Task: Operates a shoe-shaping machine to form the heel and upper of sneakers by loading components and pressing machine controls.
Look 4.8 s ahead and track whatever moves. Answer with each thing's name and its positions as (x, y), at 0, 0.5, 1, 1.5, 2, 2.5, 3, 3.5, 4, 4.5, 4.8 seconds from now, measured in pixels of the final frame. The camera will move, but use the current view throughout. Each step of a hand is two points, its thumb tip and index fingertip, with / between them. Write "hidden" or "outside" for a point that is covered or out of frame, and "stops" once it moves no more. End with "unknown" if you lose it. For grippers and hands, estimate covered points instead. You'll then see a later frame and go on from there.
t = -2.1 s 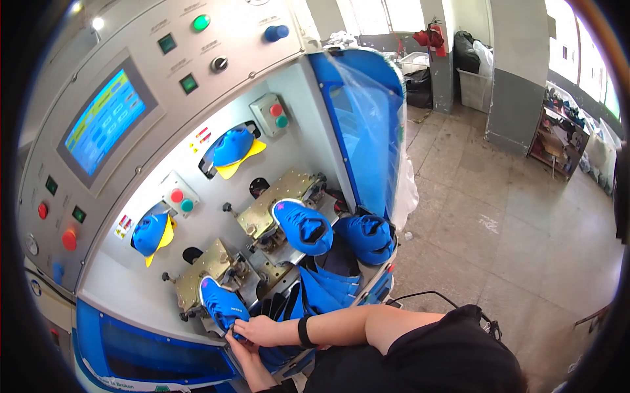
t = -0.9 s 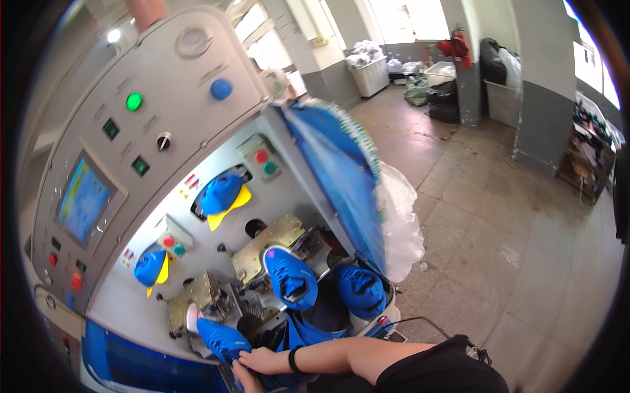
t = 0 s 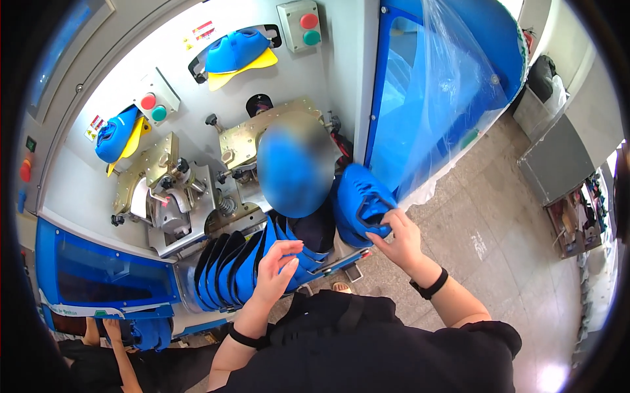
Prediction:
blue sneaker upper: (116, 135) (116, 135) (108, 146) (144, 230) (159, 237) (162, 234) (166, 235) (172, 234) stops
blue sneaker upper: hidden hidden hidden hidden hidden hidden hidden hidden hidden (322, 234) (317, 253)
left hand: (295, 260)/(299, 245) (264, 266)/(264, 255) (204, 288)/(203, 281) (175, 284)/(187, 276) (174, 263)/(186, 261) (175, 263)/(189, 258) (172, 261)/(191, 256) (178, 264)/(195, 261) (186, 281)/(203, 283) (307, 291)/(311, 270) (306, 294)/(308, 270)
right hand: (370, 238)/(382, 227) (336, 255)/(339, 237) (113, 153)/(114, 135) (175, 272)/(169, 262) (169, 270)/(156, 246) (168, 268)/(157, 243) (164, 257)/(166, 223) (169, 258)/(168, 225) (271, 246)/(273, 240) (335, 221)/(342, 228) (354, 227)/(344, 239)

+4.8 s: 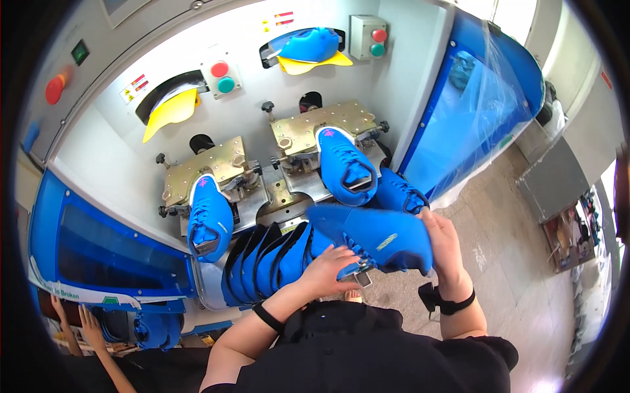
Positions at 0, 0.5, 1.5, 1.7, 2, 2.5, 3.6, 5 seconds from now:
blue sneaker upper: (346, 167) (346, 167) (346, 167) (346, 167) (346, 167) (383, 220) (411, 204) (439, 216)
blue sneaker upper: (374, 239) (236, 226) (167, 99) stops
left hand: (353, 283)/(355, 260) (216, 244)/(233, 222) (178, 287)/(196, 268) (185, 283)/(206, 262) (229, 265)/(253, 251) (370, 239)/(370, 229) (349, 208)/(360, 211) (314, 339)/(324, 334)
right hand: (419, 209)/(407, 222) (305, 275)/(288, 262) (224, 135)/(223, 120) (232, 135)/(229, 122) (386, 169)/(397, 183) (452, 252)/(448, 271) (420, 233)/(431, 218) (417, 288)/(421, 279)

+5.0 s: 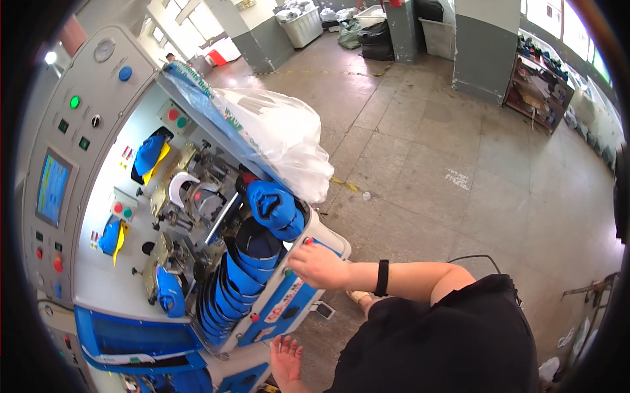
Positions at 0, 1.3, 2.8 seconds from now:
clear plastic bag with white scraps: (271, 138) (259, 155) (283, 122)
left hand: (268, 346)/(277, 339) (312, 205)/(293, 207) (341, 182)/(334, 174)
right hand: (300, 274)/(292, 266) (344, 223)/(332, 223) (355, 109)/(346, 107)

